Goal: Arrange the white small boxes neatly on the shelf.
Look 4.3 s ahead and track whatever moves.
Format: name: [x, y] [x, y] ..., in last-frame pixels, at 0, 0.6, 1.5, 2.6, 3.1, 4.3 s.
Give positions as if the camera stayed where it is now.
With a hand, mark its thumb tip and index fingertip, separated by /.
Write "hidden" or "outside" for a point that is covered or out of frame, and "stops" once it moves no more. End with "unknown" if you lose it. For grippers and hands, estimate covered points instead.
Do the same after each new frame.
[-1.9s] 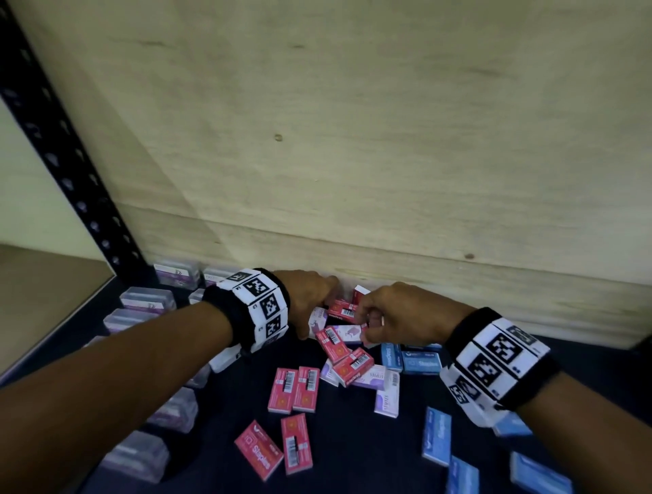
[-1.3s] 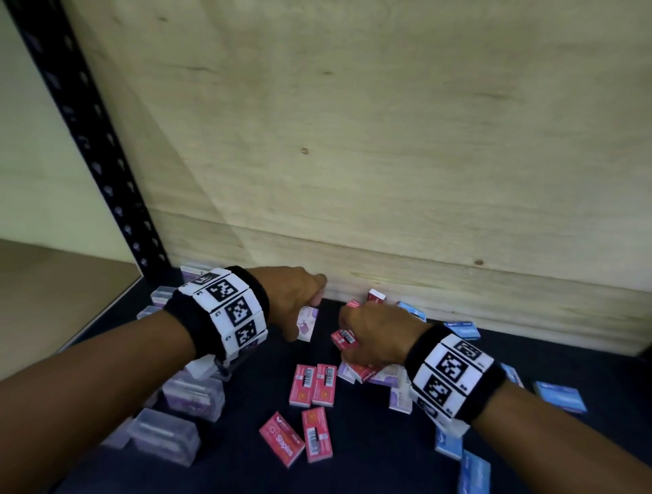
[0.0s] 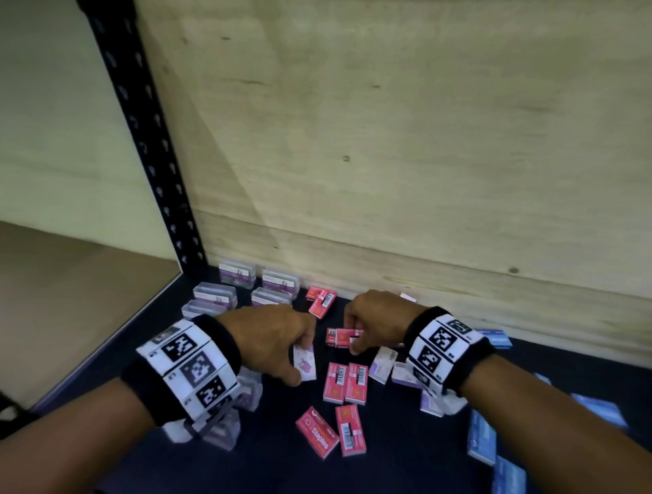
small white and purple box: [304, 362] [327, 366] [499, 373] [627, 381] [621, 376] [621, 376]
small white and purple box: [383, 365] [383, 364] [606, 395] outside outside outside
left hand: [305, 378]/[310, 342] [332, 382]/[334, 347] [507, 399]/[505, 352] [620, 388]/[599, 361] [583, 352]/[567, 325] [390, 387]/[390, 364]
right hand: [351, 352]/[351, 332] [387, 387]/[370, 348] [589, 412]/[591, 379] outside outside [438, 419]/[439, 371]

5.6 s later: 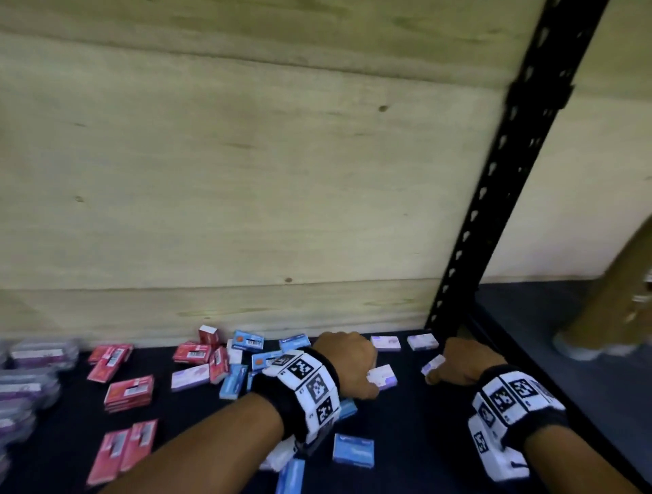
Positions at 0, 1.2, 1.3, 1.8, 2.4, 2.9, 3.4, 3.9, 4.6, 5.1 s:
small white and purple box: [382, 377] [400, 362] stops
small white and purple box: [191, 378] [191, 378] [191, 378] [191, 378] [191, 378] [192, 381] [189, 389] [184, 381] [234, 375] [401, 392]
small white and purple box: [234, 353] [234, 353] [234, 353] [234, 353] [234, 353] [234, 353] [237, 352] [242, 356] [299, 347] [444, 385]
left hand: [374, 390]/[361, 374] [382, 355]/[374, 335] [366, 351]/[359, 330] [236, 358]/[237, 343] [181, 394]/[179, 372] [177, 400]/[186, 373] [174, 406]/[183, 380] [169, 395]/[177, 372] [220, 391]/[227, 367] [392, 404]/[392, 382]
right hand: [423, 385]/[435, 371] [422, 347]/[441, 344] [419, 354]/[431, 342] [319, 380]/[324, 355] [243, 353]/[234, 339] [250, 349]/[244, 339] [248, 353]/[223, 346] [252, 353]/[246, 342] [306, 354]/[306, 335] [454, 393]/[451, 377]

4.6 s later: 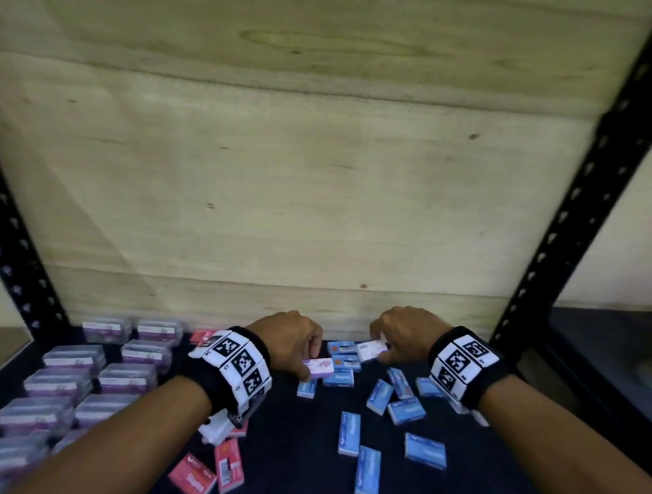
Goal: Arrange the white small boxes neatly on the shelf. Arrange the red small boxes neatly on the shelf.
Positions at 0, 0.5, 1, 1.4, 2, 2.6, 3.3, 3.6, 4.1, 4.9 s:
small white and purple box: [319, 367] [471, 405] [484, 404] stops
small white and purple box: [372, 349] [515, 404] [519, 405] [519, 405] [519, 405] [519, 405] [519, 405] [519, 405] [519, 405] hidden
small red staples box: [210, 345] [210, 345] [210, 345] [210, 345] [210, 345] [210, 344] [224, 343] [219, 355] [200, 389] [189, 422]
small red staples box: [279, 344] [279, 344] [279, 344] [279, 344] [279, 344] [272, 343] [277, 344] [275, 373] [280, 410] [282, 429]
left hand: [309, 379]/[314, 358] [465, 414]/[465, 392] [478, 411]/[478, 389] [412, 363]/[410, 344] [201, 345]/[201, 333] [206, 345]/[197, 333] [217, 354]/[221, 326] [206, 366]/[218, 342] [184, 406]/[195, 374] [192, 407]/[206, 380]
right hand: [380, 356]/[378, 339] [528, 414]/[523, 398] [535, 414]/[529, 397] [486, 373]/[478, 354] [286, 349]/[284, 336] [276, 340]/[277, 326] [281, 351]/[292, 333] [279, 381]/[282, 361] [283, 422]/[289, 398] [273, 347]/[275, 329]

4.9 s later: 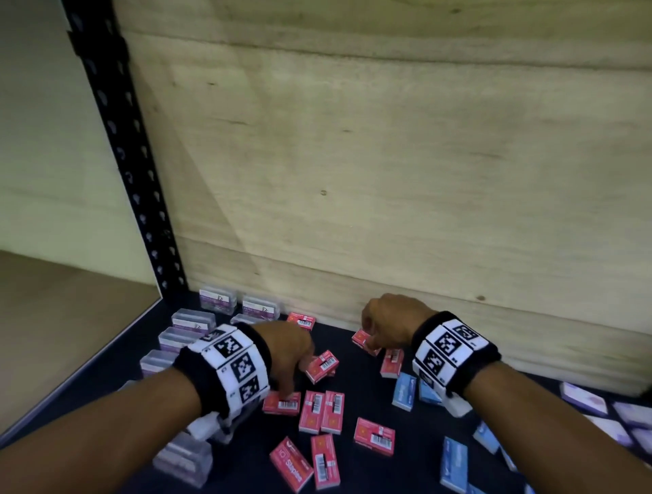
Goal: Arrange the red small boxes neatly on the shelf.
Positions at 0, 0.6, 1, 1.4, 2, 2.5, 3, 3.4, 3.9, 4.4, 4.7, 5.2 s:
small red staples box: [301, 322] [304, 324] [305, 324] [305, 325] [307, 326] [307, 327] [324, 331] [320, 331] [321, 326] [322, 326] [322, 327] hidden
small red staples box: [365, 341] [362, 339] [384, 349] [372, 348] [361, 350] [360, 354] [360, 342] [358, 343] [358, 334] stops
left hand: [289, 392]/[301, 366] [280, 342]/[288, 320] [306, 322]/[310, 316] [305, 324]/[318, 317] [290, 327]/[308, 321] [294, 325]/[311, 318] [320, 327]/[327, 324] [311, 328]/[313, 322] [311, 320]/[318, 313] [310, 321]/[314, 307] [313, 328]/[314, 307] [336, 360]/[316, 339]
right hand: [367, 346]/[368, 326] [368, 354]/[378, 332] [394, 365]/[405, 345] [377, 360]/[386, 346] [364, 359]/[370, 342] [364, 364]/[372, 349] [368, 336]/[372, 343] [366, 340]/[370, 335] [372, 334]/[373, 322] [373, 331]/[373, 319] [372, 337]/[374, 321] [417, 336]/[409, 322]

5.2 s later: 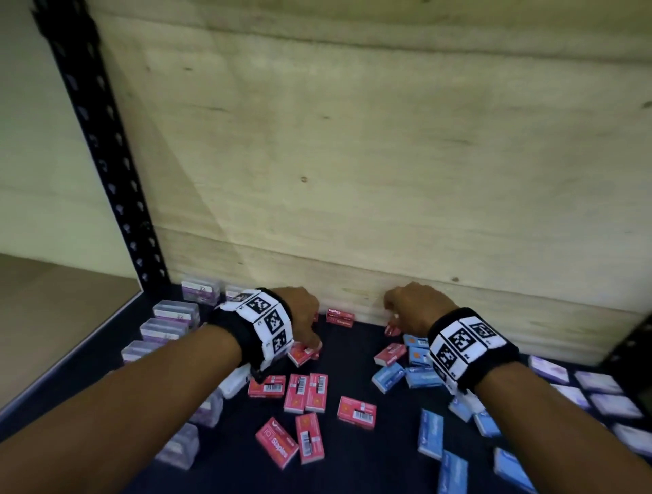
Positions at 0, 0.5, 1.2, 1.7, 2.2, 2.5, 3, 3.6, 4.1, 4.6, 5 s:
small red staples box: [302, 352] [312, 342] [305, 335] [314, 327] [307, 324] stops
small red staples box: [393, 328] [380, 326] [347, 340] [335, 332] stops
small red staples box: [390, 354] [390, 354] [390, 354] [390, 354] [390, 354] [390, 354] [391, 354] [363, 349] [359, 349] [351, 348] [349, 348]
left hand: [320, 343]/[301, 324] [300, 351]/[296, 338] [299, 332]/[313, 322] [306, 324]/[316, 318] [298, 320]/[307, 316] [297, 312]/[309, 303] [295, 362]/[299, 338] [289, 336]/[300, 336] [289, 343]/[296, 332] [288, 341]/[298, 335] [289, 327]/[303, 326]
right hand: [397, 318]/[390, 306] [392, 325]/[393, 317] [360, 340]/[363, 336] [346, 334]/[348, 323] [348, 331]/[351, 321] [354, 329]/[357, 313] [409, 361]/[387, 352] [370, 348]/[367, 346] [373, 359]/[373, 348] [366, 354]/[367, 351] [363, 356]/[364, 352]

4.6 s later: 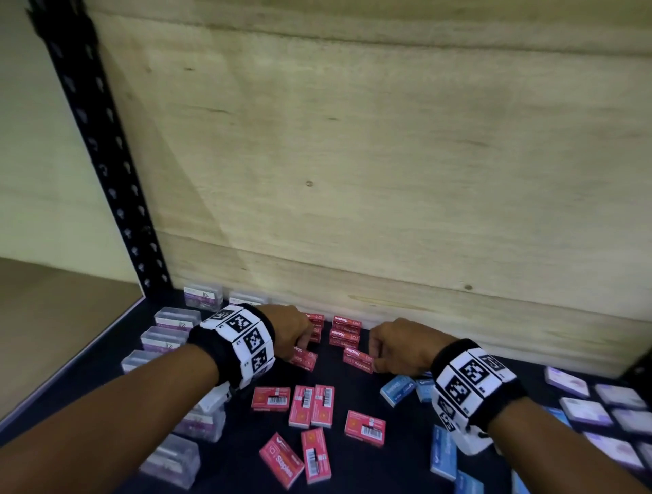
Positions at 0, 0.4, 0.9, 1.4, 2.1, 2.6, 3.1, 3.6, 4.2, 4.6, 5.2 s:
small red staples box: [323, 405] [323, 405] [323, 405] [323, 405] [323, 405] [325, 403] [339, 393] [352, 384] [341, 370] stops
small red staples box: [271, 398] [271, 398] [271, 398] [271, 398] [271, 398] [280, 396] [292, 373] [291, 372] [295, 364] [296, 362] hidden
small red staples box: [359, 360] [356, 360] [358, 360] [349, 358] [341, 353] stops
left hand: [293, 352]/[303, 344] [294, 337]/[308, 336] [299, 352]/[318, 344] [285, 343]/[292, 336] [276, 375]/[285, 353] [259, 402]/[267, 378] [281, 357]/[297, 358] [275, 370]/[282, 360] [277, 356]/[279, 349] [277, 359]/[282, 342] [314, 420]/[283, 397]
right hand: [374, 366]/[375, 362] [370, 368]/[372, 364] [371, 365]/[373, 358] [363, 359]/[364, 353] [345, 376]/[352, 356] [332, 426]/[324, 385] [330, 385]/[361, 381] [368, 391]/[363, 372] [354, 372]/[357, 362] [354, 371]/[355, 354] [373, 460]/[371, 419]

